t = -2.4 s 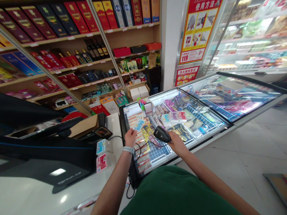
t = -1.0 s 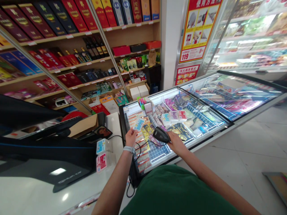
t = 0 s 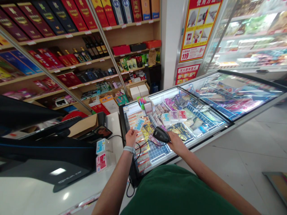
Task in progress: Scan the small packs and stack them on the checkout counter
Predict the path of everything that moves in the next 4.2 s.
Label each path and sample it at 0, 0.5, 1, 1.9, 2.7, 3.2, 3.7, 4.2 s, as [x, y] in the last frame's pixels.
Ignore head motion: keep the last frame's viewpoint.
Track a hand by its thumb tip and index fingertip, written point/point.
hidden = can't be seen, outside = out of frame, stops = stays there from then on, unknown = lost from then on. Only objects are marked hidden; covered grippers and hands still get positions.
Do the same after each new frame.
black handheld barcode scanner: [161, 135] [161, 135] [162, 135] [162, 136] [163, 136] [165, 136] [169, 135] [170, 135]
small clear pack with blue label: [139, 124] [139, 124] [139, 124] [138, 125] [142, 127] [148, 125] [155, 121] [161, 118]
left hand: [137, 130]/[137, 130] [137, 131]/[136, 129] [137, 131]/[136, 129] [137, 131]/[136, 129] [143, 131]/[139, 130] [151, 129]/[147, 128] [157, 126]/[153, 124] [162, 122]/[158, 120]
right hand: [169, 141]/[165, 136] [170, 141]/[165, 136] [170, 141]/[165, 136] [168, 141]/[164, 135] [170, 143]/[165, 135] [171, 142]/[166, 134] [174, 141]/[171, 134] [174, 140]/[172, 133]

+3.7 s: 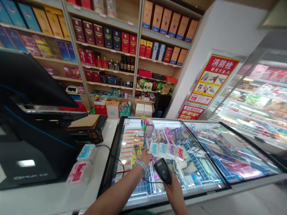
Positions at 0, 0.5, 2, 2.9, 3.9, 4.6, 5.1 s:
black handheld barcode scanner: [163, 171] [164, 172] [165, 171] [162, 172] [160, 174] [158, 174] [157, 173]
small clear pack with blue label: [154, 149] [161, 148] [162, 148] stops
small clear pack with blue label: [87, 152] [87, 152] [87, 152] [87, 152] [89, 150] [113, 154] [127, 158]
left hand: [153, 155]/[150, 150] [159, 153]/[155, 148] [162, 156]/[161, 150] [137, 163]/[140, 158] [91, 155]/[83, 149] [114, 157]/[112, 154] [126, 163]/[126, 154]

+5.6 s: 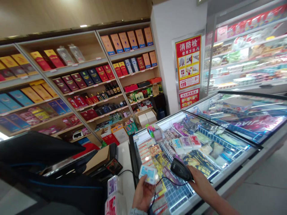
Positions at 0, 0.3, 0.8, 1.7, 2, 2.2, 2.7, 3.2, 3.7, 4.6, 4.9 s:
small clear pack with blue label: [148, 174] [150, 172] [150, 166] [152, 159] stops
left hand: [147, 175]/[147, 174] [150, 175]/[149, 170] [152, 173]/[148, 168] [151, 167]/[147, 159] [150, 166]/[146, 158] [150, 167]/[146, 159] [150, 166]/[147, 157] [150, 166]/[147, 157] [149, 166]/[146, 157] [150, 166]/[147, 159] [150, 166]/[148, 160]
right hand: [192, 181]/[182, 168] [192, 180]/[183, 169] [192, 179]/[184, 169] [190, 179]/[182, 168] [190, 179]/[182, 168] [190, 179]/[182, 168] [191, 179]/[182, 168] [191, 178]/[182, 167] [188, 176]/[180, 166] stops

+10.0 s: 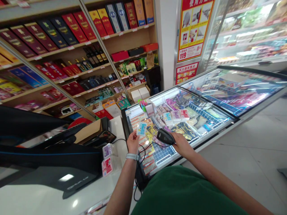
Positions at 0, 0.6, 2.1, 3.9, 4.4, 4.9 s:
small clear pack with blue label: [142, 129] [143, 129] [161, 121] [166, 116] stops
left hand: [140, 135]/[137, 131] [141, 135]/[138, 132] [160, 126]/[157, 123] [167, 124]/[164, 118] [162, 128]/[159, 124] [157, 132]/[154, 128]

